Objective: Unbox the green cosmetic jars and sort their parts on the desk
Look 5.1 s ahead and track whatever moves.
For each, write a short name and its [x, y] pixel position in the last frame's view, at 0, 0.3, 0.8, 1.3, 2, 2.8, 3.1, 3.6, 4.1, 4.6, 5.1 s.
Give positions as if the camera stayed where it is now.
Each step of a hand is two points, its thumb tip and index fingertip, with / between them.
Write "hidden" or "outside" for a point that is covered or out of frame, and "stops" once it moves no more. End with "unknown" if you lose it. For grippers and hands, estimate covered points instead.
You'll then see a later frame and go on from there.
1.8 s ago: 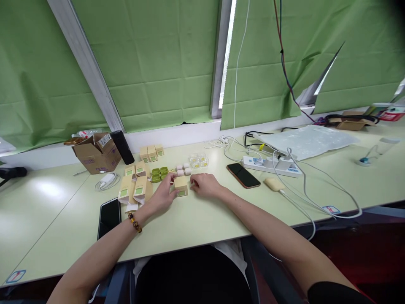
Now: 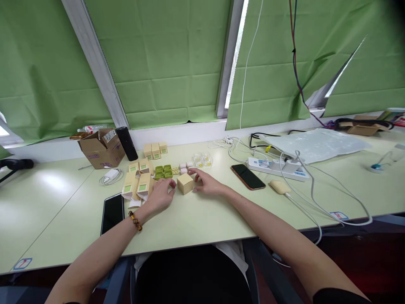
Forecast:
small beige cardboard box: [185, 183] [185, 184] [180, 182] [176, 180] [179, 183] [180, 182] [181, 182] [179, 182] [179, 178] [179, 176] [175, 175]
left hand: [174, 190]/[176, 188] [178, 193]/[179, 185] [178, 188]/[178, 175] [172, 186]/[174, 174] [175, 190]/[179, 177] [176, 190]/[181, 175] [175, 189]/[180, 175] [175, 189]/[180, 176] [176, 185]/[174, 171] [174, 185]/[178, 170] [171, 183]/[172, 164]
right hand: [195, 190]/[188, 172] [187, 190]/[185, 175] [180, 188]/[180, 173] [180, 184]/[179, 166] [184, 187]/[184, 167] [187, 186]/[186, 167] [187, 185]/[187, 166] [184, 182]/[186, 167] [193, 167]/[199, 158] [193, 169]/[198, 158] [186, 183]/[182, 181]

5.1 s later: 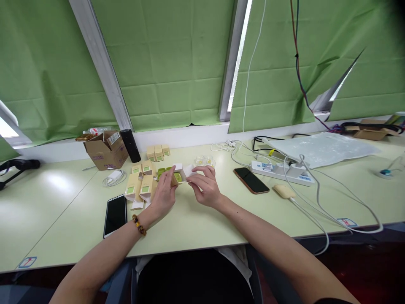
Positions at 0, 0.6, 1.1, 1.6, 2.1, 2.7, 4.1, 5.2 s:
small beige cardboard box: [178, 177] [180, 180] [180, 176] [166, 168] [175, 170] [186, 173] [182, 175] [183, 177]
green jar lid with white inner pot: hidden hidden [190, 176] [190, 186] stops
clear outer jar with yellow sticker: hidden hidden [186, 179] [189, 192] stops
left hand: [174, 185]/[175, 166] [175, 188]/[184, 172] [172, 185]/[178, 168] [169, 174]/[157, 159] [167, 171]/[174, 169] [176, 179]/[176, 171] [181, 186]/[177, 173] [177, 184]/[181, 174]
right hand: [188, 185]/[185, 183] [186, 182]/[185, 181] [191, 171]/[195, 174] [194, 182]/[192, 185] [189, 178]/[187, 175] [191, 171]/[189, 176] [183, 181]/[186, 174] [187, 174]/[185, 175]

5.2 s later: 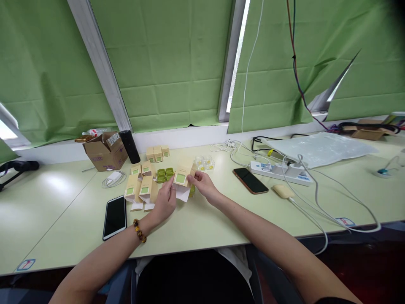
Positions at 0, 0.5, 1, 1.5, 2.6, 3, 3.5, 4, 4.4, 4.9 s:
small beige cardboard box: [182, 177] [183, 178] [184, 177] [188, 179] [158, 177] [181, 178] [183, 179] [174, 165] [193, 138] [195, 149]
left hand: [177, 185]/[180, 175] [182, 187]/[179, 175] [183, 187]/[178, 177] [183, 186]/[183, 182] [166, 173]/[169, 182] [170, 181]/[168, 181] [173, 184]/[170, 186] [172, 175]/[167, 177] [179, 182]/[177, 181] [179, 184]/[181, 184]
right hand: [186, 175]/[185, 176] [188, 175]/[185, 178] [187, 177]/[184, 178] [186, 178]/[187, 175] [194, 173]/[188, 180] [189, 182]/[189, 174] [188, 183]/[192, 166] [184, 174]/[186, 169] [200, 143]/[201, 144] [198, 146]/[200, 146]

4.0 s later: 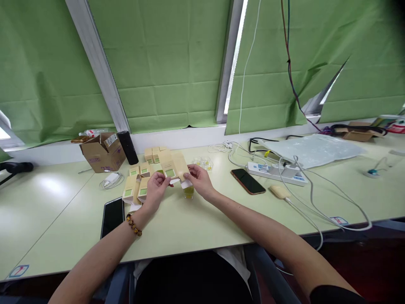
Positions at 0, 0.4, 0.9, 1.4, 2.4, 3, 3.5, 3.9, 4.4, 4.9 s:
small beige cardboard box: [174, 166] [192, 139] [193, 150] stops
green jar lid with white inner pot: [189, 191] [189, 191] [189, 191] [189, 191] [185, 185] [180, 185] [178, 185] [167, 176] [180, 191] [181, 192]
clear outer jar with yellow sticker: [189, 197] [189, 197] [189, 197] [189, 197] [185, 191] [180, 191] [181, 190] [183, 182] [193, 174] [189, 177]
left hand: [171, 177]/[165, 178] [178, 183]/[176, 182] [177, 185]/[179, 185] [177, 186]/[180, 185] [186, 192]/[185, 184] [179, 179]/[180, 182] [178, 177]/[176, 182] [163, 171]/[164, 175] [177, 184]/[178, 188] [179, 184]/[179, 188]
right hand: [183, 175]/[185, 170] [198, 144]/[199, 145] [196, 147]/[198, 147] [207, 148]/[203, 148] [189, 194]/[184, 181] [180, 195]/[180, 182] [180, 193]/[185, 179] [186, 185]/[190, 174] [195, 175]/[197, 171] [196, 182]/[194, 182]

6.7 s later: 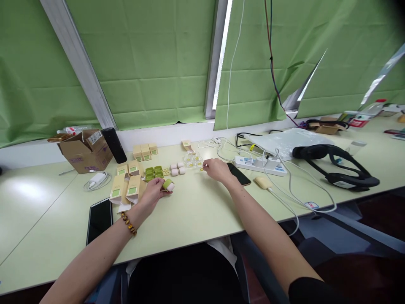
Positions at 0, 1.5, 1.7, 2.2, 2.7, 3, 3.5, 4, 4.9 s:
green jar lid with white inner pot: [168, 185] [167, 183] [165, 179] [161, 176] [169, 171] [169, 176] [168, 175] [168, 175] [166, 178]
left hand: [164, 179]/[166, 182] [163, 178]/[165, 180] [161, 175]/[161, 177] [159, 171]/[158, 173] [164, 175]/[160, 171] [165, 180]/[163, 168] [166, 179]/[163, 168] [168, 177]/[167, 171] [167, 181]/[169, 173]
right hand: [207, 168]/[205, 169] [209, 163]/[204, 161] [189, 167]/[189, 166] [160, 183]/[166, 174] [170, 179]/[172, 167] [172, 181]/[169, 169] [171, 179]/[168, 169] [170, 180]/[166, 171] [170, 181]/[164, 175]

